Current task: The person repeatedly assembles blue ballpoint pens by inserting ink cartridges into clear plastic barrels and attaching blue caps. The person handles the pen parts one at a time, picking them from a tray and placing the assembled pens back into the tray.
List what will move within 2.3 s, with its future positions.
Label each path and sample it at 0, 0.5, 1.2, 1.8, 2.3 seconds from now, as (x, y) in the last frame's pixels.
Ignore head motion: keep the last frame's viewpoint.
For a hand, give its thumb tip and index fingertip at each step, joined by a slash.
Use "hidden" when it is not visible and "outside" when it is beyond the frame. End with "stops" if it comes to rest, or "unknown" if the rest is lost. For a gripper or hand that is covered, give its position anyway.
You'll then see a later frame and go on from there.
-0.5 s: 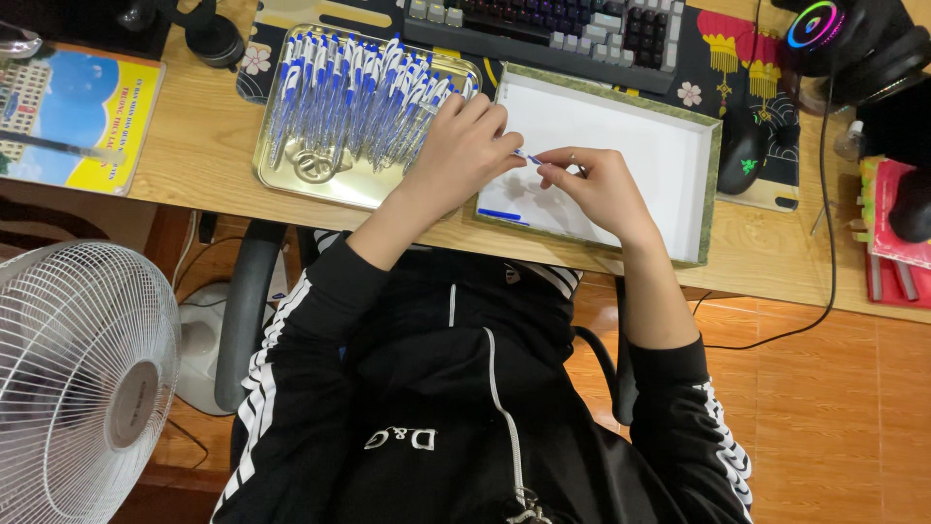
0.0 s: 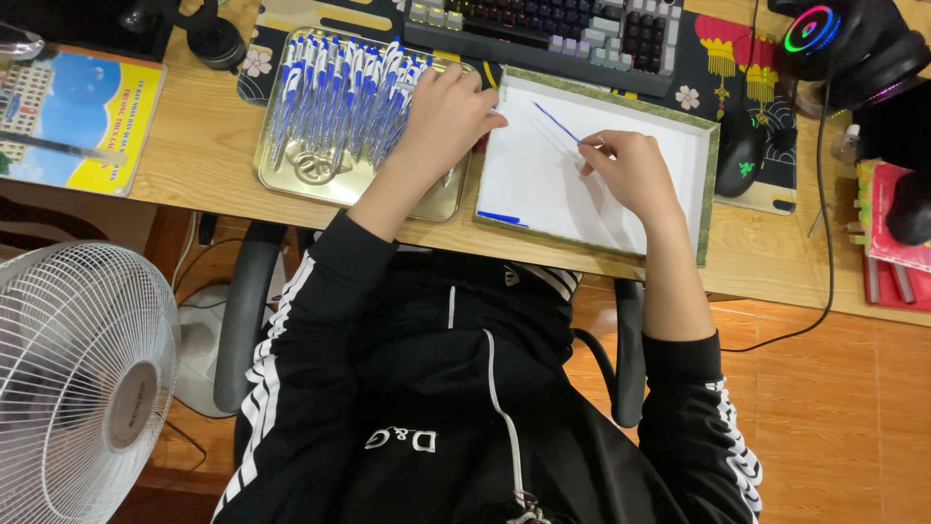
blue ink cartridge: (564, 130) (603, 152) (677, 167) (614, 212) (619, 239)
clear plastic pen barrel: (499, 94) (491, 47) (538, 83) (522, 84) (557, 68)
left hand: (504, 121)/(486, 109) (513, 78)/(518, 87) (540, 106)/(538, 111) (525, 109)/(523, 114) (589, 69)/(563, 73)
right hand: (587, 146)/(579, 157) (625, 173)/(619, 192) (693, 191)/(700, 206) (626, 214)/(617, 213) (657, 178)/(638, 188)

